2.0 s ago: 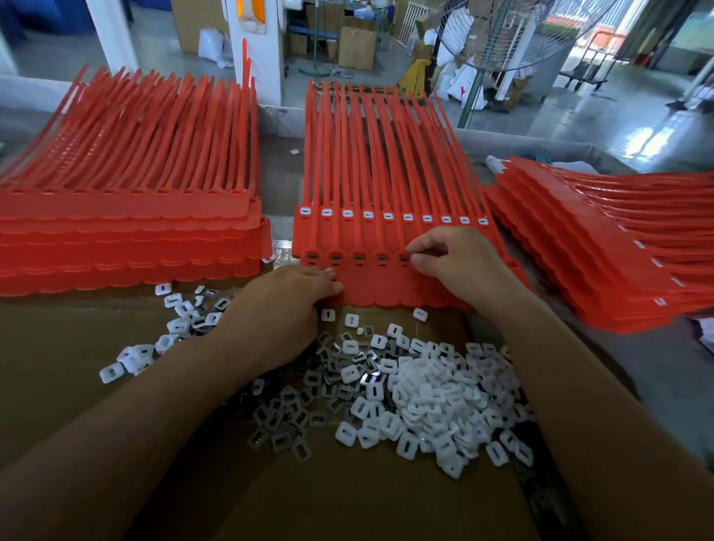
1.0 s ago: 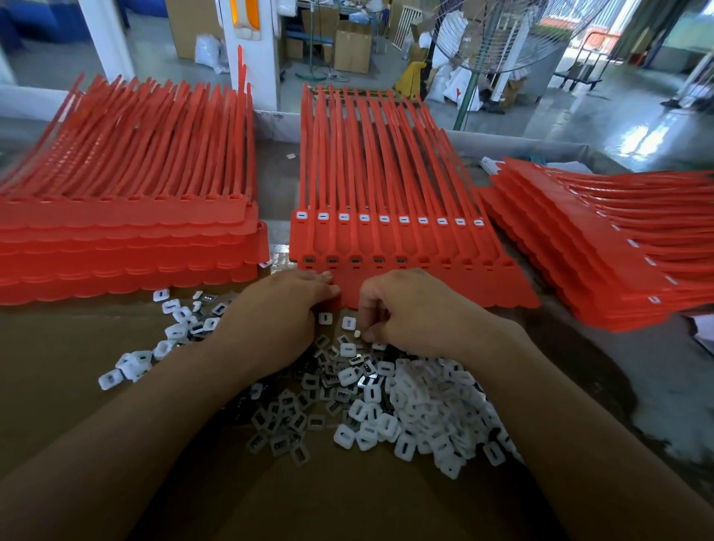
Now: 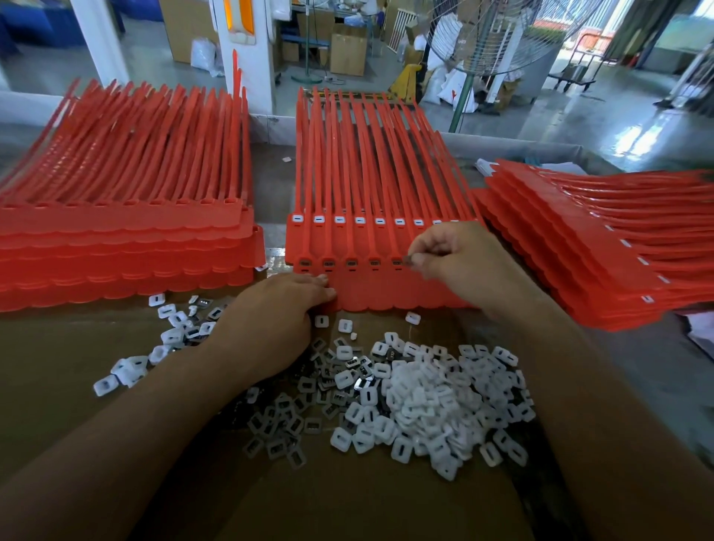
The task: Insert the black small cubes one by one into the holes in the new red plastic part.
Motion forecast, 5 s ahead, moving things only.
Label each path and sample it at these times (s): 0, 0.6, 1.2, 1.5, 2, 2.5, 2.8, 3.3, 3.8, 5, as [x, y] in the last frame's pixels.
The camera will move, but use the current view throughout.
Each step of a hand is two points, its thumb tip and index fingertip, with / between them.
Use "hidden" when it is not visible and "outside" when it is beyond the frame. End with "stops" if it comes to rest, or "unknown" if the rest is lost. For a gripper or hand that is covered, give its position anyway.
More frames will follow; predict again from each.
small dark metal insert: hidden hidden hidden hidden hidden hidden [349, 353] [367, 299] [441, 256] [436, 263]
right hand: [407, 257]/[401, 262] [423, 259]/[416, 266] [419, 256]/[416, 260] [422, 254]/[413, 253] [410, 252]/[403, 247] [341, 350]/[340, 344] [340, 350]/[337, 348] [363, 298]/[358, 302] [443, 251]/[437, 250] [431, 252]/[432, 256]

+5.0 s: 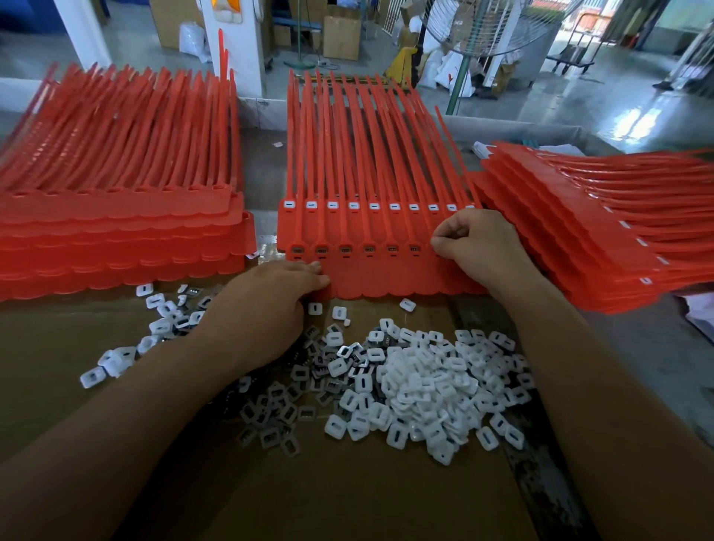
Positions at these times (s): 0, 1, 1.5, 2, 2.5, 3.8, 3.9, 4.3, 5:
small dark metal insert: hidden [348, 354] [357, 311] [462, 231] [459, 248] stops
right hand: [429, 235]/[430, 239] [341, 356]/[340, 349] [354, 307]/[345, 314] [464, 227]/[452, 222] [459, 242]/[449, 239] [456, 239]/[458, 240] [459, 237]/[458, 239] [413, 241]/[412, 241] [340, 355]/[332, 345]

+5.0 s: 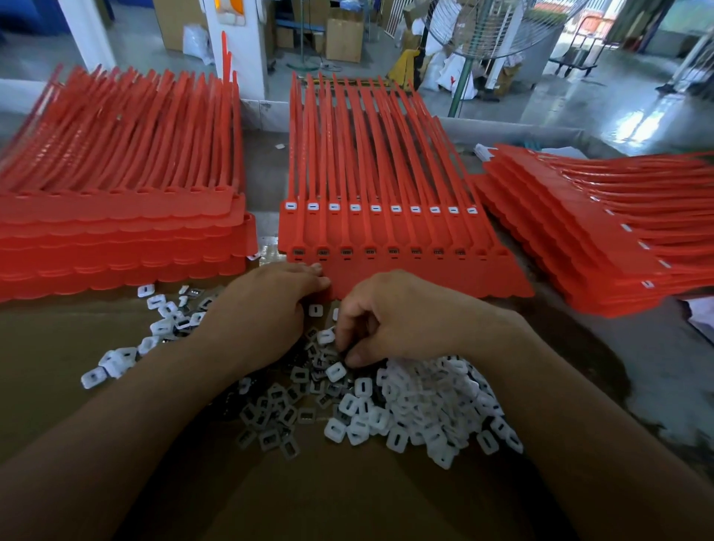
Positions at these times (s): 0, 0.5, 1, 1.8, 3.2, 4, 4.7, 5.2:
small dark metal insert: [343, 356] [366, 306] [461, 243] [474, 259] hidden [477, 256] stops
small dark metal insert: hidden hidden hidden hidden hidden [344, 354] [471, 230] [498, 256]
right hand: [337, 362]/[330, 352] [355, 312]/[365, 303] [454, 248]/[458, 239] [477, 255]/[465, 254] [385, 282]/[382, 282] [341, 357]/[337, 346] [473, 229]/[463, 221] [505, 249]/[489, 249]

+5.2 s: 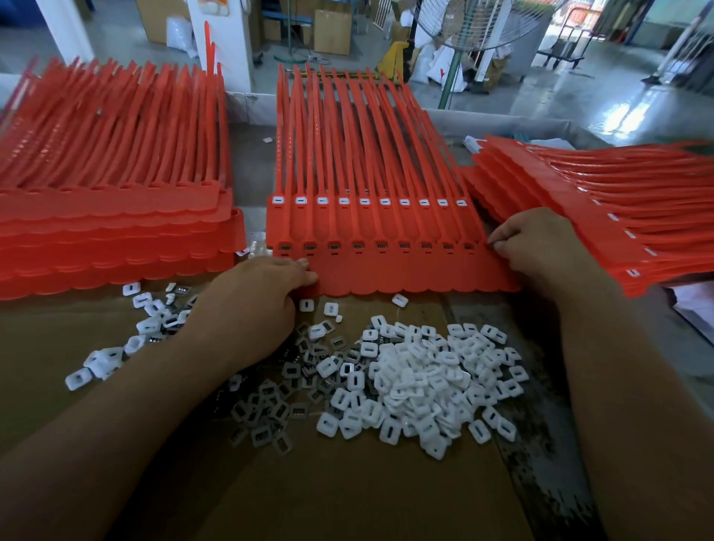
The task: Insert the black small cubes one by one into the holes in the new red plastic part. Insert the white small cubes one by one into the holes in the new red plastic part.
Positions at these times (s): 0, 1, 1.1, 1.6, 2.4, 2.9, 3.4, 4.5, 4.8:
small white plastic insert: hidden hidden hidden hidden hidden [381, 358] [368, 313] [362, 275] [325, 242]
left hand: [282, 282]/[321, 254] [282, 285]/[323, 256] [283, 284]/[322, 255] [283, 283]/[322, 255] [281, 288]/[326, 256] [282, 286]/[327, 255] [281, 285]/[327, 251] [290, 283]/[329, 254] [299, 283]/[336, 258]
right hand: [497, 239]/[482, 239] [489, 246]/[484, 235] [489, 246]/[485, 235] [513, 243]/[485, 236] [384, 307]/[377, 300] [376, 386]/[357, 355] [358, 317]/[338, 329] [353, 274]/[342, 277] [319, 238]/[315, 241]

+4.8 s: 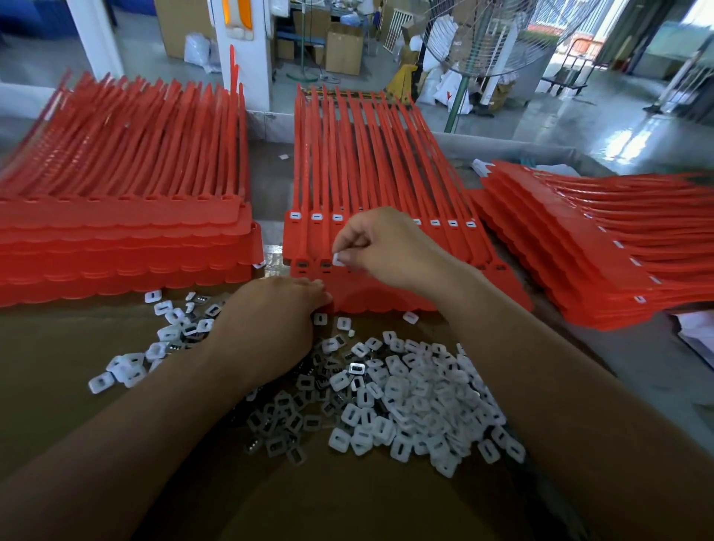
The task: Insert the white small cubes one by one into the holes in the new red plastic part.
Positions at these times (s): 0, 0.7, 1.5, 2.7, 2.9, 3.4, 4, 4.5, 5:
small white plastic insert: [338, 260] [303, 261] stops
small white plastic insert: hidden hidden hidden [367, 345] [371, 338] [349, 275] [325, 262] stops
left hand: [312, 299]/[348, 275] [316, 296]/[344, 282] [310, 300]/[337, 290] [312, 294]/[349, 266] [313, 293]/[348, 267] [314, 294]/[343, 275] [313, 290]/[335, 285] [308, 294]/[331, 288] [313, 294]/[337, 286]
right hand: [332, 256]/[329, 258] [305, 250]/[296, 258] [302, 258]/[304, 250] [352, 349]/[356, 349] [365, 341]/[351, 334] [344, 269]/[339, 276] [326, 252]/[320, 261] [327, 250]/[323, 247] [324, 250]/[318, 256]

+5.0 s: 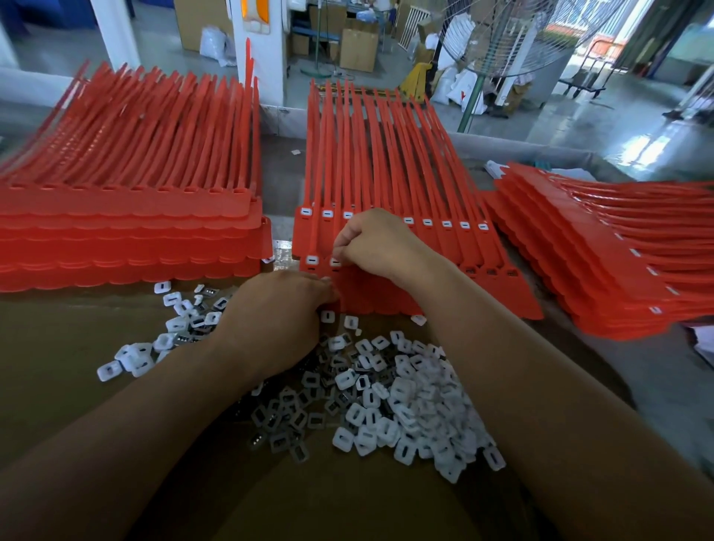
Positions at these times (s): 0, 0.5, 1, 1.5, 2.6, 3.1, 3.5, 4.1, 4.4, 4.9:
small white plastic insert: hidden hidden [406, 365] [398, 328] [359, 261] [360, 262] [359, 263] [363, 258] stops
left hand: [322, 292]/[347, 284] [320, 291]/[354, 269] [320, 291]/[356, 267] [320, 291]/[356, 265] [321, 289]/[348, 281] [322, 291]/[347, 282] [322, 291]/[347, 284] [322, 294]/[351, 281] [323, 288]/[358, 267] [322, 286]/[358, 262]
right hand: [334, 247]/[328, 253] [376, 307]/[382, 308] [396, 376]/[392, 365] [386, 333]/[380, 326] [358, 252]/[353, 257] [352, 260]/[358, 246] [346, 264]/[364, 244] [359, 261]/[364, 260] [389, 295]/[391, 289] [423, 373]/[414, 355]

